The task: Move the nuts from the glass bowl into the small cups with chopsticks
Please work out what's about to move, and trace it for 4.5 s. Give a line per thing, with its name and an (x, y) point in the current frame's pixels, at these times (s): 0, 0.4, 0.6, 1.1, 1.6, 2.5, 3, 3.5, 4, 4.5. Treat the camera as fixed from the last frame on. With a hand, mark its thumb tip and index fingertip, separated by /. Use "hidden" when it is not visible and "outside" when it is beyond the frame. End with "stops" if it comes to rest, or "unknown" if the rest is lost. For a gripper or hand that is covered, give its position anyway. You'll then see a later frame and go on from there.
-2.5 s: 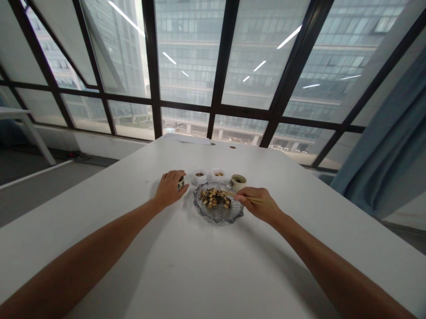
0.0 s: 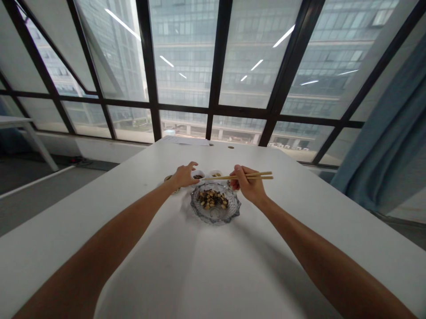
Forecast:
pair of wooden chopsticks: (238, 176) (235, 189) (239, 189) (253, 200) (254, 203) (253, 218) (255, 196) (230, 177) (243, 191) (233, 198)
left hand: (198, 181)/(197, 166) (190, 184)/(190, 175) (187, 186)/(187, 178) (179, 184)/(171, 174) (181, 188)/(170, 175) (180, 187)/(169, 174) (185, 179)/(175, 165) (198, 181)/(198, 165) (200, 177)/(198, 167) (190, 187)/(190, 180)
right hand: (235, 166)/(229, 178) (228, 180)/(228, 191) (230, 180)/(229, 191) (255, 189)/(249, 197) (251, 193)/(247, 200) (249, 208)/(241, 216) (257, 185)/(247, 192) (225, 169)/(222, 176) (225, 186)/(229, 198) (218, 194)/(223, 203)

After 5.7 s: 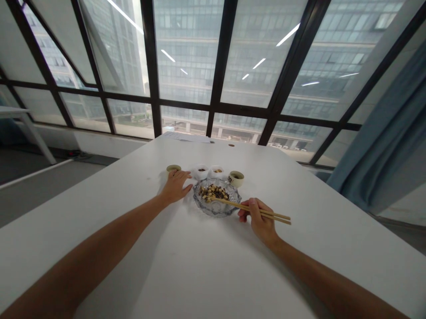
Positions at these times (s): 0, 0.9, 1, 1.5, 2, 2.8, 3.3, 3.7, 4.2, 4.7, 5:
pair of wooden chopsticks: (250, 209) (255, 204) (256, 202) (232, 171) (254, 189) (247, 195) (248, 195) (248, 195) (253, 189) (249, 193) (251, 190)
left hand: (191, 185)/(192, 179) (202, 174)/(200, 162) (202, 176)/(202, 161) (201, 177)/(202, 162) (194, 175)/(197, 168) (192, 181)/(195, 179) (192, 181)/(194, 179) (192, 181)/(194, 179) (192, 181)/(194, 179) (192, 181)/(194, 180) (191, 180)/(192, 176)
right hand: (250, 197)/(241, 206) (258, 193)/(248, 201) (258, 192)/(248, 199) (228, 164)/(225, 173) (246, 178)/(242, 192) (236, 189)/(239, 200) (237, 190)/(239, 199) (236, 189)/(238, 199) (245, 180)/(244, 193) (239, 187)/(243, 199) (246, 178)/(245, 191)

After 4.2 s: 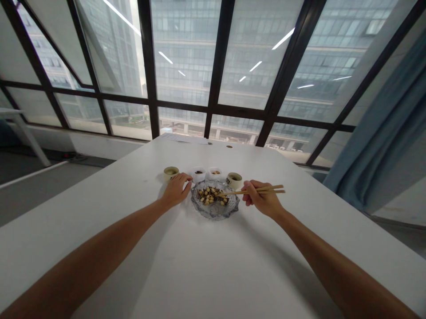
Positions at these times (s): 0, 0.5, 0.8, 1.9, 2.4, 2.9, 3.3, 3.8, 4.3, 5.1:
pair of wooden chopsticks: (252, 191) (248, 195) (250, 191) (277, 176) (279, 178) (269, 183) (278, 180) (253, 192) (258, 186) (255, 190)
left hand: (190, 183)/(192, 181) (190, 183)/(192, 181) (189, 182)/(190, 177) (219, 176)/(214, 160) (234, 186)/(237, 169) (234, 183)/(235, 169) (224, 176)/(223, 168) (186, 181)/(187, 176) (184, 181)/(178, 168) (182, 180)/(174, 168)
right hand: (243, 182)/(242, 195) (237, 188)/(241, 201) (245, 180)/(243, 193) (282, 162)/(272, 174) (283, 165)/(272, 177) (263, 173)/(262, 186) (275, 165)/(263, 179) (240, 185)/(244, 198) (253, 175)/(250, 186) (244, 184)/(246, 195)

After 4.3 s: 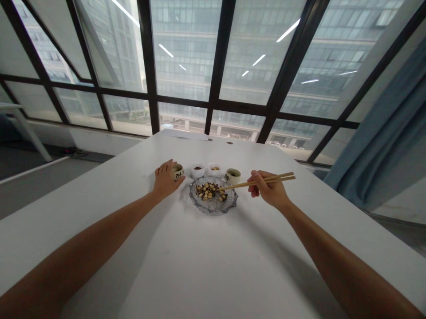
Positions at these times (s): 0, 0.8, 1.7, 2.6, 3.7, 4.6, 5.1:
pair of wooden chopsticks: (257, 182) (254, 186) (248, 191) (252, 183) (265, 177) (268, 179) (277, 175)
left hand: (182, 176)/(177, 163) (181, 176)/(173, 163) (181, 176)/(173, 164) (181, 177)/(173, 162) (184, 175)/(175, 159) (233, 182)/(237, 165) (225, 172)/(225, 163)
right hand: (251, 170)/(248, 182) (242, 179)/(244, 191) (234, 187)/(240, 196) (242, 175)/(246, 185) (254, 168)/(255, 179) (258, 172)/(260, 181) (271, 161)/(264, 176)

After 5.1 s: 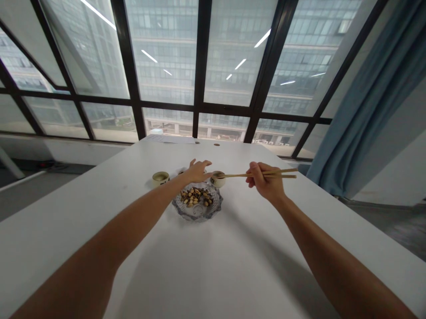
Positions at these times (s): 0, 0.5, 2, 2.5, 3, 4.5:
pair of wooden chopsticks: (257, 175) (232, 186) (236, 185) (238, 182) (218, 171) (231, 185)
left hand: (212, 175)/(211, 165) (161, 177)/(159, 169) (170, 188)/(164, 172) (170, 182)/(161, 168) (187, 180)/(185, 163) (165, 181)/(158, 173)
right hand: (249, 162)/(246, 176) (217, 181)/(223, 192) (229, 175)/(229, 184) (233, 171)/(232, 180) (212, 163)/(212, 172) (215, 178)/(226, 191)

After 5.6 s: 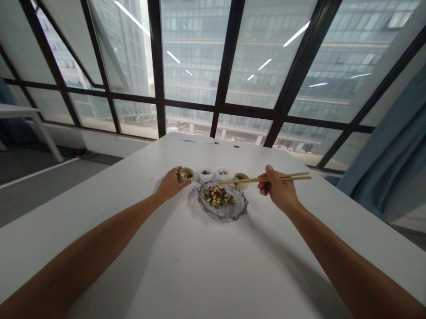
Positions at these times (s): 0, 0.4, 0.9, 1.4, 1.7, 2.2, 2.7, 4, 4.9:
pair of wooden chopsticks: (264, 179) (265, 180) (253, 176) (249, 176) (252, 190) (262, 185) (260, 185) (263, 177) (249, 190)
left hand: (190, 180)/(182, 168) (191, 183)/(186, 169) (190, 184)/(185, 170) (190, 181)/(184, 169) (189, 180)/(183, 168) (189, 179)/(183, 168) (188, 178)/(182, 168) (209, 177)/(207, 162) (202, 174)/(201, 164)
right hand: (267, 164)/(261, 177) (266, 166)/(258, 179) (259, 161)/(249, 174) (245, 162)/(237, 178) (244, 180)/(244, 192) (251, 175)/(253, 187) (251, 174)/(252, 187) (267, 163)/(260, 175) (241, 176)/(240, 191)

